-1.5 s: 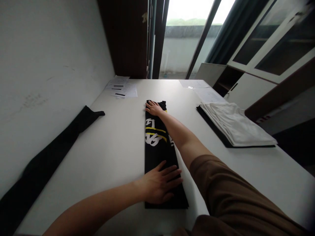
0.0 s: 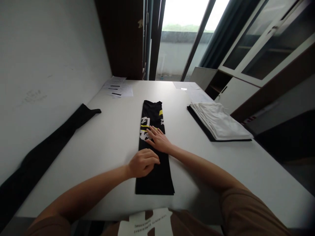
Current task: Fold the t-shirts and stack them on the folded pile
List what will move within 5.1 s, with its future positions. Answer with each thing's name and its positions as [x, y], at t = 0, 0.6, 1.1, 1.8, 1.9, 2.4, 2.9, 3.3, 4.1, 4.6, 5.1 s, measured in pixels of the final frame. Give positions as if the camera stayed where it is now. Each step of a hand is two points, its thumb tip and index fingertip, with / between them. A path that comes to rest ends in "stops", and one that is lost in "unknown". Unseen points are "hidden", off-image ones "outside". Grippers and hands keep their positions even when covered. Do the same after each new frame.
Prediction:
black t-shirt with white and yellow print: [152, 138] [152, 138] [152, 138] [152, 138] [152, 138] [153, 139] [156, 162] [152, 144] [151, 141] stops
left hand: [154, 162]/[161, 165] [154, 159]/[158, 147] [147, 165]/[153, 151] [133, 177]/[148, 173] [132, 175]/[148, 172] [138, 174]/[150, 170] [147, 172]/[146, 177] [148, 120]/[148, 124] [142, 122]/[140, 121] [163, 168]/[170, 156] [166, 182]/[176, 165]
right hand: [147, 142]/[146, 130] [152, 128]/[155, 118] [164, 142]/[162, 132] [169, 179]/[157, 172] [168, 179]/[156, 172] [168, 177]/[159, 173] [175, 174]/[169, 174] [159, 122]/[156, 123] [158, 117]/[159, 120] [156, 128]/[152, 124] [144, 130]/[140, 124]

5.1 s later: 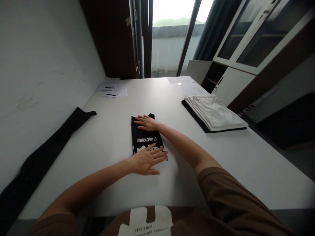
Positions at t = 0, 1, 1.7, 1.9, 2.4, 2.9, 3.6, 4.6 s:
left hand: [161, 175]/[170, 158] [160, 187]/[170, 164] [151, 140]/[153, 131] [147, 131]/[147, 123] [138, 148]/[140, 133] [142, 152]/[143, 137] [144, 155]/[146, 140] [147, 177]/[158, 164]
right hand: [139, 128]/[134, 122] [131, 142]/[126, 134] [153, 123]/[150, 118] [156, 129]/[153, 123] [150, 150]/[147, 136] [151, 157]/[146, 143] [153, 152]/[150, 138] [156, 147]/[151, 136]

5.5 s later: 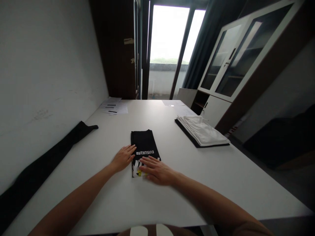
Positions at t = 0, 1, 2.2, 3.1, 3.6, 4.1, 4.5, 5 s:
left hand: [135, 155]/[137, 148] [135, 157]/[137, 148] [140, 161]/[140, 149] [139, 159]/[136, 147] [132, 152]/[134, 146] [128, 154]/[132, 146] [134, 154]/[136, 148] [140, 161]/[143, 158]
right hand: [147, 179]/[139, 169] [151, 163]/[147, 150] [152, 159]/[149, 149] [152, 160]/[149, 149] [152, 159]/[150, 149] [153, 158]/[151, 148] [153, 157]/[153, 148] [154, 158]/[154, 150]

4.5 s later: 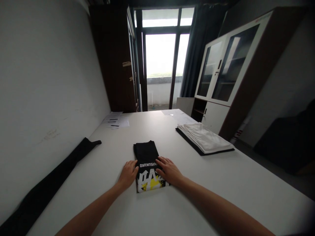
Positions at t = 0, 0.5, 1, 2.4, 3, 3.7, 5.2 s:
black t-shirt with white and yellow print: [149, 165] [150, 167] [154, 170] [154, 179] [157, 175] [208, 129] [206, 134]
left hand: [137, 167]/[139, 161] [144, 174]/[146, 170] [148, 179]/[151, 174] [140, 179]/[149, 164] [137, 167]/[138, 154] [138, 165]/[140, 159] [142, 168]/[144, 165]
right hand: [157, 169]/[156, 160] [157, 169]/[157, 161] [159, 167]/[156, 163] [150, 177]/[151, 171] [153, 167]/[152, 168] [206, 122]/[207, 123] [201, 133]/[201, 133]

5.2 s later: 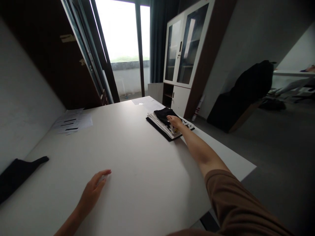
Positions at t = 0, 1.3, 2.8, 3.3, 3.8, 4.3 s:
plain black garment: [10, 178] [10, 178] [108, 174] [131, 173] [130, 169] [124, 175]
left hand: [105, 179]/[109, 172] [48, 189]/[53, 181] [113, 163]/[113, 159] [125, 169]/[130, 165] [120, 164]/[117, 155] [105, 163]/[109, 156]
right hand: [168, 119]/[168, 118] [166, 122]/[169, 119] [132, 143]/[133, 134] [130, 144]/[128, 143] [133, 139]/[132, 140] [126, 145]/[125, 144]

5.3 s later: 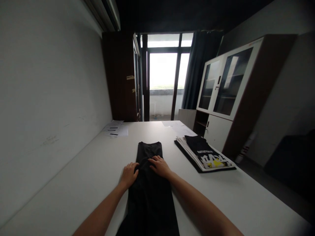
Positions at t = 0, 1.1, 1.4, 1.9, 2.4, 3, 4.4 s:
plain black garment: [150, 191] [151, 190] [151, 191] [150, 191] [150, 190] [146, 201] [148, 210]
left hand: [137, 170]/[139, 166] [137, 170]/[140, 164] [137, 170]/[140, 164] [137, 170]/[139, 164] [141, 173]/[143, 165] [132, 160]/[133, 157] [135, 163]/[136, 158]
right hand: [151, 166]/[148, 160] [152, 167]/[149, 160] [152, 166]/[149, 160] [156, 159]/[155, 157] [157, 155]/[158, 156] [149, 169]/[146, 172] [147, 168]/[143, 169]

